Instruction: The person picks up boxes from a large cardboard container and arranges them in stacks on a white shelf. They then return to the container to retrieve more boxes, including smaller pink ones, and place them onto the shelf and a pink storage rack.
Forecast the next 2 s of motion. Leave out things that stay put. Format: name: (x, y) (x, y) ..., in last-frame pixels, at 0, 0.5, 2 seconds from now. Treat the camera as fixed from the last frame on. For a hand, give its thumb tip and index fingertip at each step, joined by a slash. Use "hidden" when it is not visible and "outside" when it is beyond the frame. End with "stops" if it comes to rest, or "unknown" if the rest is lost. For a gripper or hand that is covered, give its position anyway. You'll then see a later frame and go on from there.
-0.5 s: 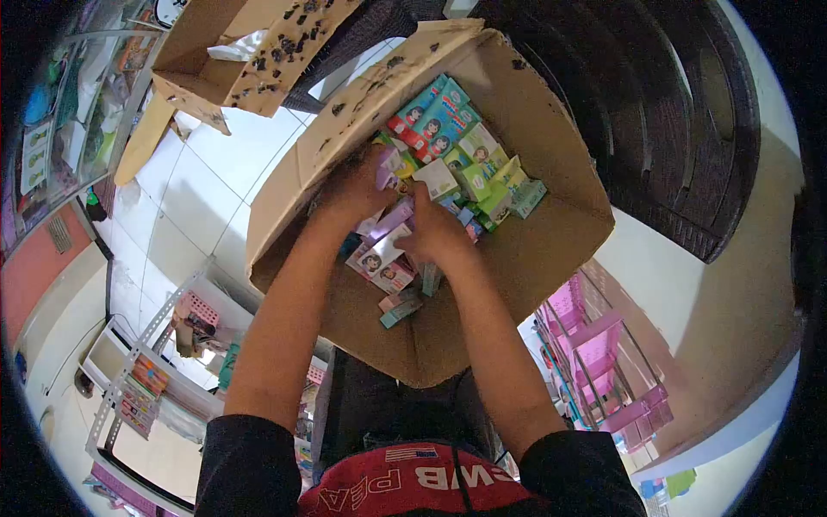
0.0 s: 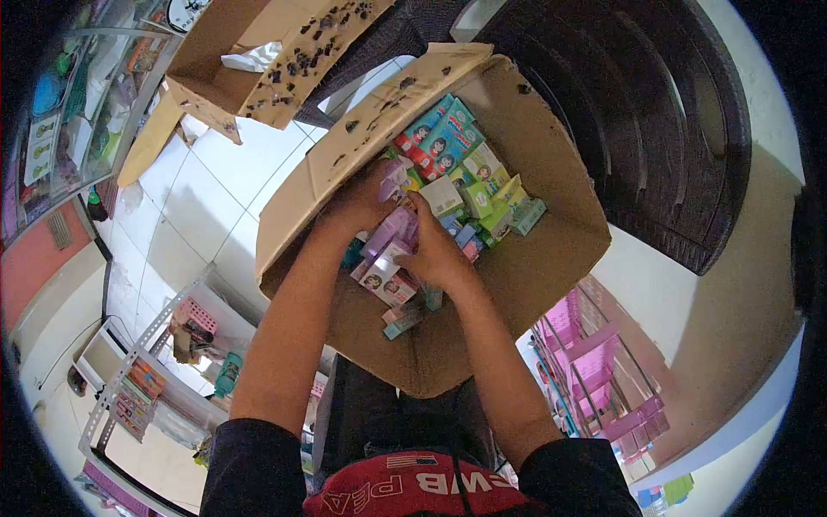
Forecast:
small purple boxes: (392, 180) (393, 182) (391, 207)
lilac and white box: (384, 266) (390, 259) (416, 244)
left hand: (395, 202)/(388, 160) (393, 201)/(389, 160) (390, 230)/(372, 187)
right hand: (397, 256)/(412, 196) (406, 255)/(419, 218) (433, 244)/(433, 230)

